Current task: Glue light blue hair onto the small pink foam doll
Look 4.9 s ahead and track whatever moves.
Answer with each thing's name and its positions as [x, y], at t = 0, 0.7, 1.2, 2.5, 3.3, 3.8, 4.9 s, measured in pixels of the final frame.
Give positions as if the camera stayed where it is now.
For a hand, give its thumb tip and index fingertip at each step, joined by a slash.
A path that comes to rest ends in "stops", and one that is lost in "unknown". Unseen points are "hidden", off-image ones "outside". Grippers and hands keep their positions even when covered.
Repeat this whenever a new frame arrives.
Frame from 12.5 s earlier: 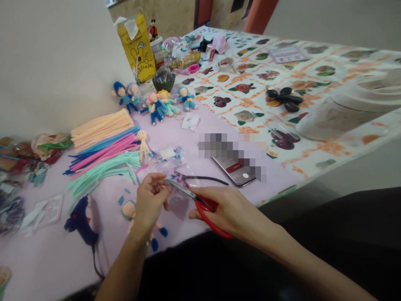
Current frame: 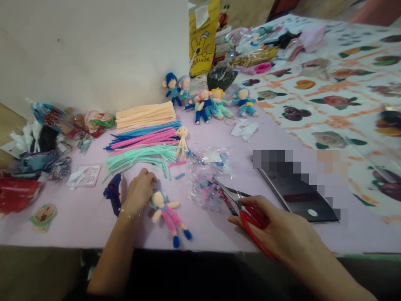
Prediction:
red-handled scissors: [244, 213] [244, 218] [239, 227] [243, 221] [244, 227] [243, 226] [241, 225]
light blue pipe cleaner snippet: [155, 179] [206, 189] [212, 196] [214, 190] stops
left hand: [151, 181]/[157, 183] [214, 193]/[201, 197] [225, 200]/[211, 203] [224, 197]/[208, 201] [228, 201]/[217, 206] [228, 199]/[214, 204] [227, 197]/[210, 203]
right hand: [230, 207]/[238, 204] [226, 220]/[230, 201] [223, 231]/[222, 203] [225, 223]/[223, 202] [224, 231]/[218, 203] [224, 229]/[220, 202] [223, 229]/[221, 202]

